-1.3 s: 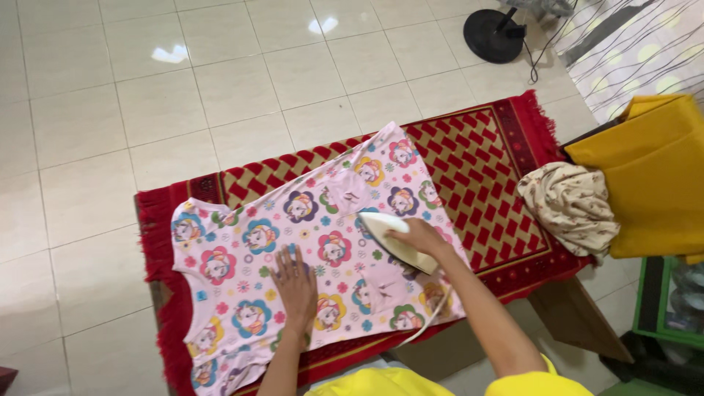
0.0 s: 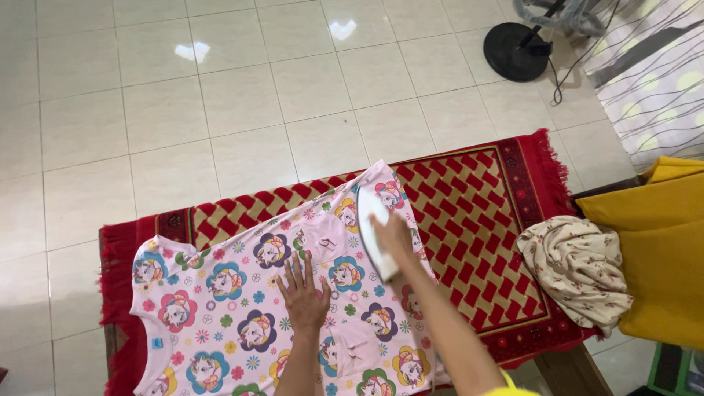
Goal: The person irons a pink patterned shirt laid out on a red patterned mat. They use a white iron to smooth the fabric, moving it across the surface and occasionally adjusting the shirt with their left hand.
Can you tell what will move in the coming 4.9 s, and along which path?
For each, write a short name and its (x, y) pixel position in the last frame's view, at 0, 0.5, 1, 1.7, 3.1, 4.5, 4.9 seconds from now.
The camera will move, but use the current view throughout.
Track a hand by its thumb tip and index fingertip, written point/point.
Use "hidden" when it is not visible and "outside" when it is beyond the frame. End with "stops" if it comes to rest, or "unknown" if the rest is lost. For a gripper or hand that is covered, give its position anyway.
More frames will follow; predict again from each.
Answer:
white clothes iron: (376, 231) (411, 305) (420, 249) (412, 324) (361, 339) (428, 281) (427, 346)
left hand: (324, 280)/(306, 254) (326, 283)/(309, 258) (340, 319)/(321, 296) (327, 387)/(311, 361) outside (348, 336)/(335, 308) (353, 345)/(337, 319)
right hand: (371, 218)/(384, 222) (404, 291)/(416, 290) (414, 229)/(422, 241) (405, 309)/(416, 321) (349, 322)/(371, 328) (423, 262)/(430, 274) (419, 334)/(431, 331)

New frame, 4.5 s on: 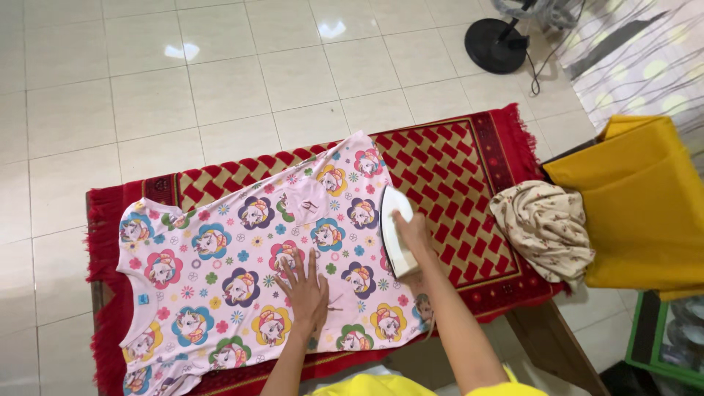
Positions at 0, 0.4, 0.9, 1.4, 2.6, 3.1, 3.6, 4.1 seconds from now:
white clothes iron: (399, 231) (397, 286) (386, 264) (266, 319) (218, 314) (276, 258) (217, 288) (254, 257)
left hand: (323, 276)/(311, 250) (327, 281)/(312, 257) (307, 311)/(295, 284) (218, 345)/(192, 321) (161, 365)/(123, 348) (160, 364)/(122, 347) (172, 308)/(155, 284) (174, 300)/(159, 275)
right hand: (394, 213)/(401, 226) (389, 274)/(401, 274) (376, 247)/(384, 262) (252, 308)/(275, 302) (199, 310)/(225, 300) (257, 238)/(283, 247) (201, 279)/(226, 274) (240, 243)/(262, 250)

